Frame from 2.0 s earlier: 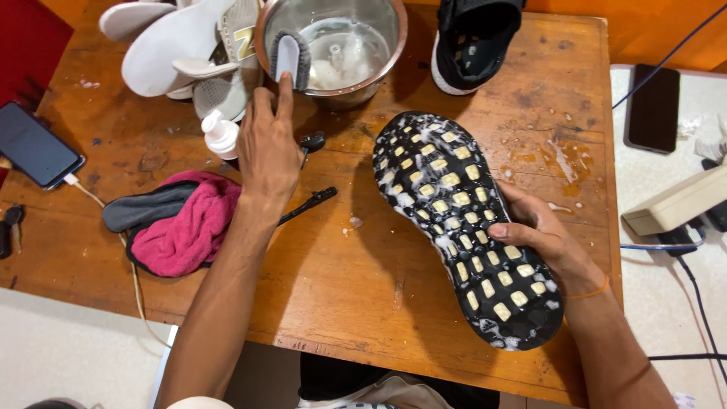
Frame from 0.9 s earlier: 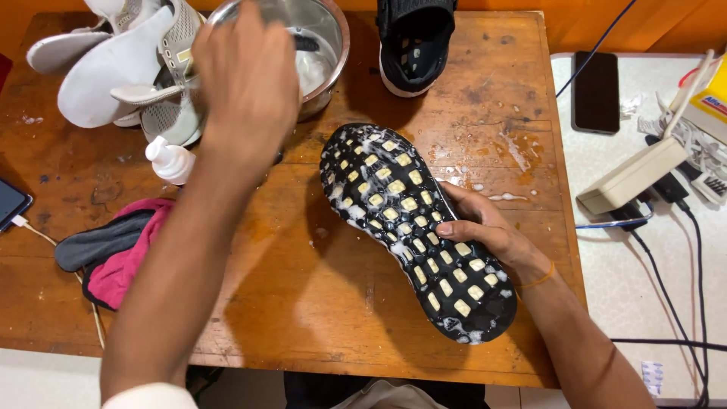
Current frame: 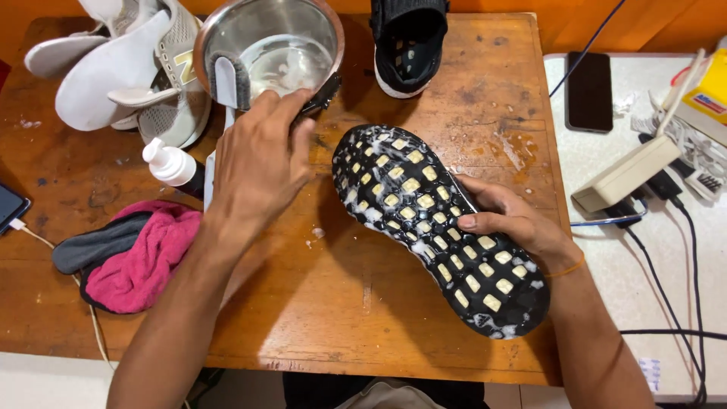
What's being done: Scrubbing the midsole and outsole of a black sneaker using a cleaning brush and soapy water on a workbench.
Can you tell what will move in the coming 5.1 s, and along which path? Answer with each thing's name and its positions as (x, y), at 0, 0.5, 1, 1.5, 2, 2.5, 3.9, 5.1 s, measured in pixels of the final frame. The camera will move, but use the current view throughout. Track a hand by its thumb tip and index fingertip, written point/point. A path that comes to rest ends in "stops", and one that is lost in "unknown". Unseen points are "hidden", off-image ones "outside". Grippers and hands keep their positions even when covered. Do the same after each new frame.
black sneaker with soapy black and cream sole: (437, 227) (447, 236) (484, 212) (481, 125) (470, 149) (458, 143) (461, 142) (464, 145)
small straight black detailing brush: (309, 107) (350, 145) (389, 180) (426, 214) (346, 183) (340, 164) (340, 167) (335, 176)
left hand: (306, 127)/(310, 103) (375, 268)/(411, 145) (399, 259)/(379, 145) (439, 222)/(377, 136) (382, 202)/(372, 162) (360, 169)/(351, 166) (369, 170)/(358, 172) (378, 185)/(366, 189)
right hand: (459, 220)/(426, 181) (463, 232)/(433, 194) (540, 158)/(451, 153) (454, 194)/(471, 167) (451, 186)/(460, 164) (444, 178)/(448, 154) (452, 181)/(451, 156) (449, 184)/(448, 153)

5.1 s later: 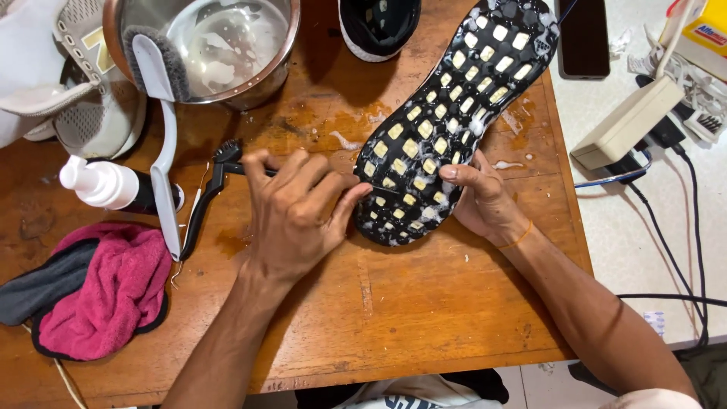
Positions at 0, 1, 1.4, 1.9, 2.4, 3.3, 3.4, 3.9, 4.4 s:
black sneaker with soapy black and cream sole: (454, 119) (454, 116) (456, 115) (456, 114) (457, 113) (459, 112) (459, 112) (466, 110) (467, 110)
small straight black detailing brush: (309, 180) (311, 179) (304, 178) (308, 180) (301, 169) (303, 172) (298, 170) (309, 174) (309, 175)
left hand: (362, 184)/(348, 188) (357, 180)/(341, 183) (351, 169)/(339, 174) (355, 179)/(342, 183) (351, 174)/(334, 173) (356, 172)/(343, 177) (350, 168)/(337, 171) (360, 173)/(346, 177) (359, 173)/(341, 180)
right hand: (442, 168)/(435, 130) (444, 157)/(436, 121) (447, 155)/(438, 124) (452, 153)/(438, 122) (456, 155)/(444, 124) (446, 154)/(438, 120) (448, 160)/(441, 124) (463, 175)/(456, 140) (456, 170)/(448, 125)

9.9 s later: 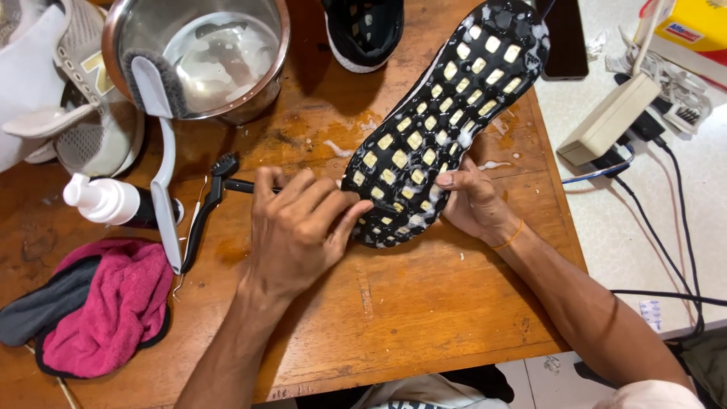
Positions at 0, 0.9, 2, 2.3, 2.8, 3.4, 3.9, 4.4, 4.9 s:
black sneaker with soapy black and cream sole: (446, 125) (440, 129) (418, 145) (418, 141) (431, 139) stops
small straight black detailing brush: (311, 199) (281, 182) (273, 191) (274, 185) (276, 191) (285, 196) (277, 188) (291, 192) (290, 190)
left hand: (366, 201)/(351, 206) (334, 180)/(322, 183) (315, 184)/(306, 188) (318, 177)/(310, 179) (319, 179)/(310, 185) (333, 189)/(325, 194) (326, 182)/(319, 187) (342, 188)/(335, 191) (336, 190)/(328, 192)
right hand: (437, 177)/(428, 138) (434, 176)/(428, 137) (429, 182)/(415, 150) (431, 185)/(435, 174) (421, 176)/(417, 146) (429, 181)/(424, 161) (428, 177)/(428, 153) stops

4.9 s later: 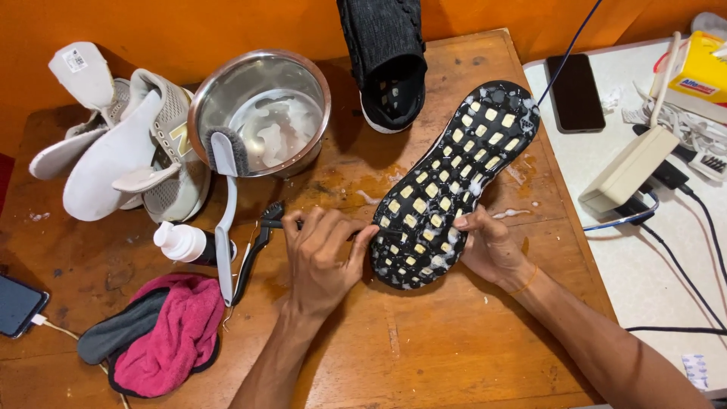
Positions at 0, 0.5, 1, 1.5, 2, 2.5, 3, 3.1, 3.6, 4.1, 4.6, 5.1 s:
small straight black detailing brush: (329, 229) (321, 231) (322, 233) (313, 234) (310, 233) (306, 230) (315, 230) (315, 229) (312, 229) (318, 229) (325, 231) (314, 227)
left hand: (369, 230)/(361, 231) (364, 228)/(357, 231) (368, 229)/(360, 235) (358, 224)/(349, 231) (352, 219)/(345, 225) (353, 213)/(344, 221) (358, 218)/(352, 225) (358, 220)/(351, 227) (353, 217)/(348, 224) (357, 219)/(351, 227) (369, 226)/(360, 231) (356, 219)/(349, 227)
right hand: (446, 216)/(449, 198) (462, 226)/(463, 215) (446, 216)/(442, 198) (445, 221)/(433, 194) (442, 219)/(441, 196) (447, 222)/(430, 191) (447, 219)/(428, 182) (451, 221)/(430, 183) (447, 222)/(434, 190) stops

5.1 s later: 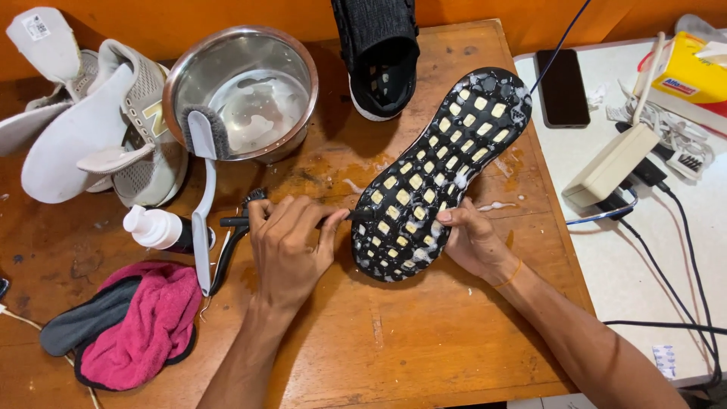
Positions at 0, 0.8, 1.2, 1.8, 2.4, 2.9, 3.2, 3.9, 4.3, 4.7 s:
small straight black detailing brush: (298, 218) (299, 222) (299, 221) (294, 221) (297, 224) (291, 220) (298, 222) (311, 231) (304, 230) (304, 230)
left hand: (341, 211)/(333, 219) (344, 213)/(336, 222) (342, 212)/(336, 221) (341, 209)/(332, 217) (347, 216)/(337, 223) (341, 208)/(334, 213) (348, 213)/(339, 221) (362, 230)/(350, 237) (356, 222)/(346, 230) (355, 224)/(345, 232)

